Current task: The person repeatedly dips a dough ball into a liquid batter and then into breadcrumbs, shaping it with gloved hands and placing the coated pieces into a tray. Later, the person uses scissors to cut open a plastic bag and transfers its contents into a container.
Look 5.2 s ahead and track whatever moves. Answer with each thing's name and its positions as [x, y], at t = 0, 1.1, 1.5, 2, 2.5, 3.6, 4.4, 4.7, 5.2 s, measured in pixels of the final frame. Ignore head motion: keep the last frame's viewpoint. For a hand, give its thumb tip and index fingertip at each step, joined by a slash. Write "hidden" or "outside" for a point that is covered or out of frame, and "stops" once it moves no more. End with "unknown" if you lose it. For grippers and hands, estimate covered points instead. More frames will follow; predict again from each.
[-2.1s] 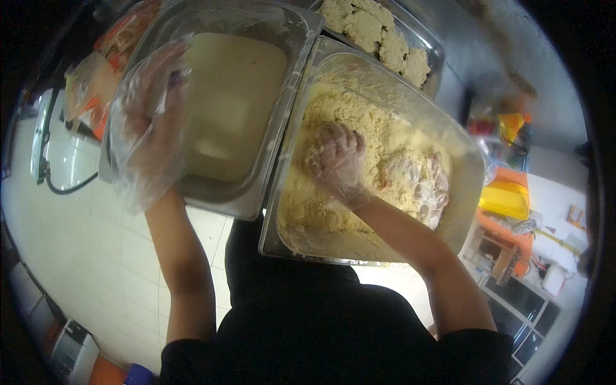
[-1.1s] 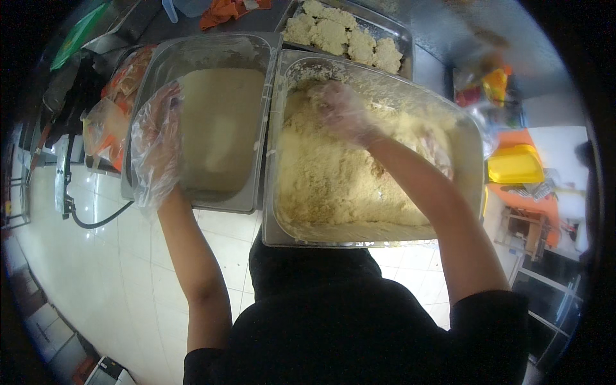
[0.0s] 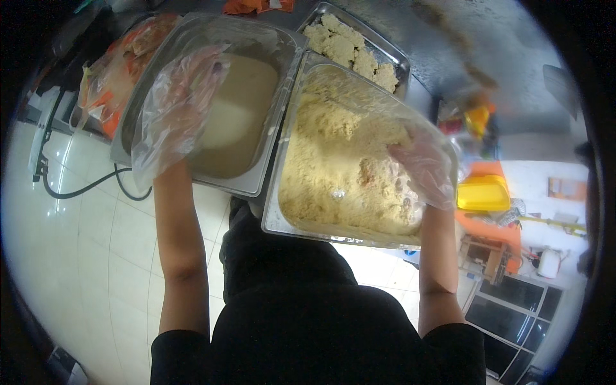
long breaded chicken piece: [377, 140] [439, 50] [380, 33] [381, 61] [377, 61] [382, 55] stops
left hand: [201, 77]/[212, 55] [217, 86]/[224, 62] [205, 93]/[210, 67] [204, 99]/[208, 75] [199, 99]/[199, 78] [216, 94]/[218, 75] [217, 92]/[217, 77] [230, 92]/[226, 79] [218, 88]/[215, 75]
right hand: [388, 147]/[396, 124] [465, 49]/[462, 40] [396, 34]/[397, 35] [399, 69]/[401, 73] [388, 66]/[389, 71] [392, 86]/[388, 86] [372, 195]/[365, 184] [312, 134]/[310, 114] [293, 164]/[286, 174]

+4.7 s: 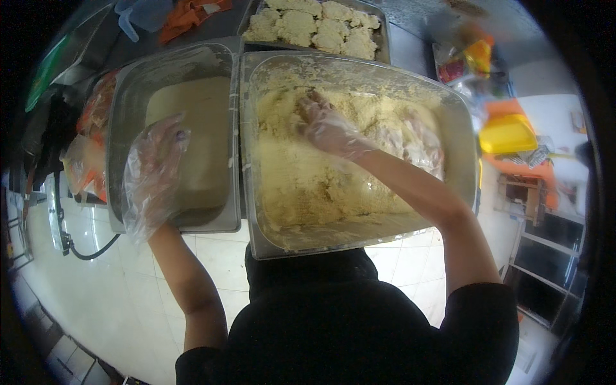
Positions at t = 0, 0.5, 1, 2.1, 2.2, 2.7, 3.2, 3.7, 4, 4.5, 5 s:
broad breaded chicken piece: [385, 137] [385, 137] hidden [381, 179] [376, 185] [346, 138] [315, 138] stops
left hand: [183, 134]/[177, 120] [173, 134]/[167, 119] [174, 135]/[169, 118] [174, 143]/[170, 124] [179, 141]/[173, 122] [179, 141]/[178, 122] [190, 142]/[182, 127] [188, 140]/[181, 124] [185, 139]/[179, 126] [190, 138]/[181, 127] [180, 152]/[174, 138]
right hand: [298, 127]/[288, 107] [280, 172]/[282, 177] [393, 112]/[385, 110] [347, 161]/[353, 152] [344, 164]/[350, 162] [333, 95]/[331, 103] [355, 157]/[342, 150] [291, 174]/[297, 174] [305, 150]/[292, 146] [304, 137]/[290, 114] [304, 143]/[309, 116]

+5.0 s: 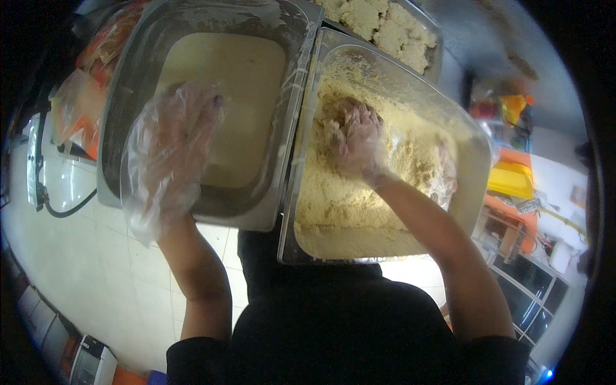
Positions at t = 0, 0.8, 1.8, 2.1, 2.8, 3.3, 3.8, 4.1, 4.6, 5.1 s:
left hand: [207, 116]/[205, 97] [204, 112]/[201, 89] [203, 110]/[191, 102] [205, 102]/[199, 89] [198, 114]/[215, 96] [215, 114]/[209, 98] [210, 113]/[197, 101] [206, 112]/[201, 96] [218, 113]/[219, 91] [217, 110]/[205, 104]
right hand: [333, 137]/[344, 110] [327, 106]/[338, 86] [313, 109]/[320, 81] [311, 107]/[319, 75] [318, 109]/[319, 84] [308, 99]/[313, 74] [323, 131]/[325, 103] [371, 132]/[382, 110] [379, 215]/[365, 196] [341, 134]/[325, 117]

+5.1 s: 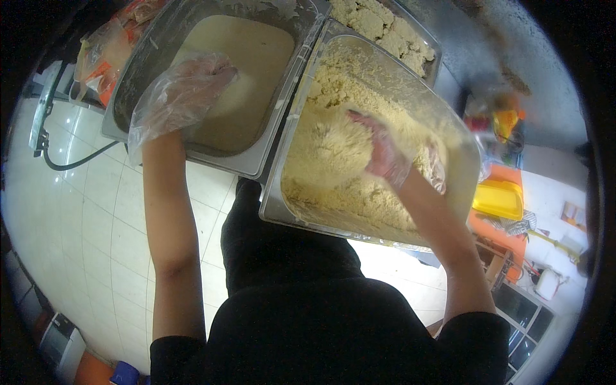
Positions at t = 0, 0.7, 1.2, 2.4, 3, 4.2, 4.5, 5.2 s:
left hand: [229, 73]/[218, 72] [230, 69]/[220, 56] [207, 81]/[214, 62] [228, 67]/[232, 52] [225, 69]/[222, 61] [223, 74]/[219, 64] [215, 78]/[225, 60] [222, 73]/[219, 64]
right hand: [335, 113]/[323, 102] [303, 96]/[313, 70] [311, 125]/[323, 99] [320, 105]/[327, 81] [309, 100]/[314, 75] [376, 128]/[373, 109] [340, 160]/[335, 128] [337, 131]/[328, 133]

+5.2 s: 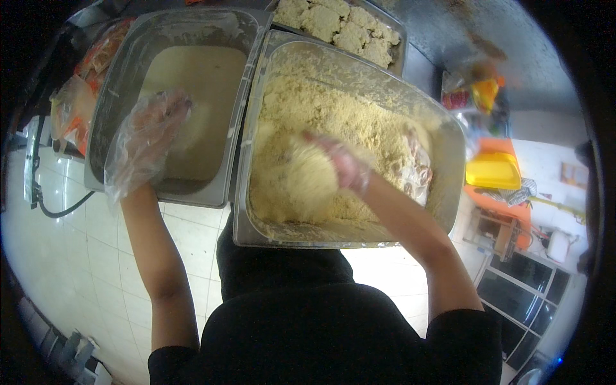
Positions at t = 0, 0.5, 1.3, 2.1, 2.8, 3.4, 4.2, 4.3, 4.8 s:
broad breaded chicken piece: hidden hidden [340, 123] [368, 126] [442, 77] [305, 17] [313, 16] stops
left hand: [179, 109]/[176, 100] [176, 121]/[171, 103] [182, 112]/[186, 96] [186, 115]/[184, 98] [184, 114]/[182, 104] [182, 128]/[182, 108] [166, 119]/[165, 101] [164, 121]/[165, 104] [170, 114]/[167, 102]
right hand: [307, 138]/[301, 140] [295, 120]/[292, 95] [365, 109]/[361, 100] [388, 142]/[398, 122] [460, 88]/[457, 75] outside [283, 157]/[272, 145] [292, 188]/[284, 184] [280, 149]/[265, 164]

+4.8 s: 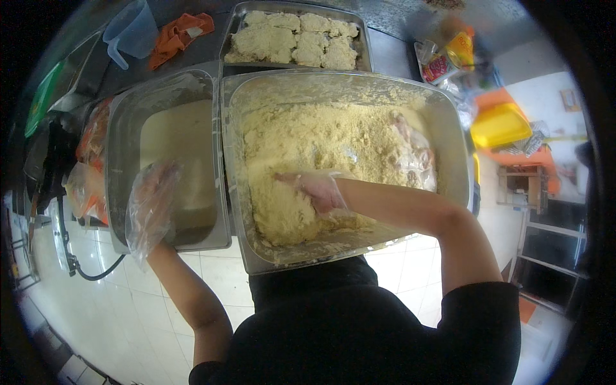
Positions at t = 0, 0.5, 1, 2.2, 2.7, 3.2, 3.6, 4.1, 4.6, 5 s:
floured chicken piece: [412, 146] [412, 146] hidden [376, 141] [337, 166] hidden hidden hidden hidden [323, 178]
left hand: [169, 177]/[164, 166] [160, 186]/[165, 166] [169, 174]/[164, 165] [170, 187]/[167, 172] [180, 174]/[172, 168] [181, 167]/[173, 164] [184, 171]/[178, 164] [184, 168]/[178, 165] [184, 172]/[178, 166] [182, 172]/[178, 170]
right hand: [275, 178]/[269, 194] [364, 127]/[339, 143] [430, 127]/[426, 124] [390, 125]/[358, 114] [316, 147]/[288, 132] [349, 181]/[336, 167] [324, 178]/[324, 185] [339, 160]/[324, 190] [315, 126]/[291, 155] [359, 162]/[356, 133]

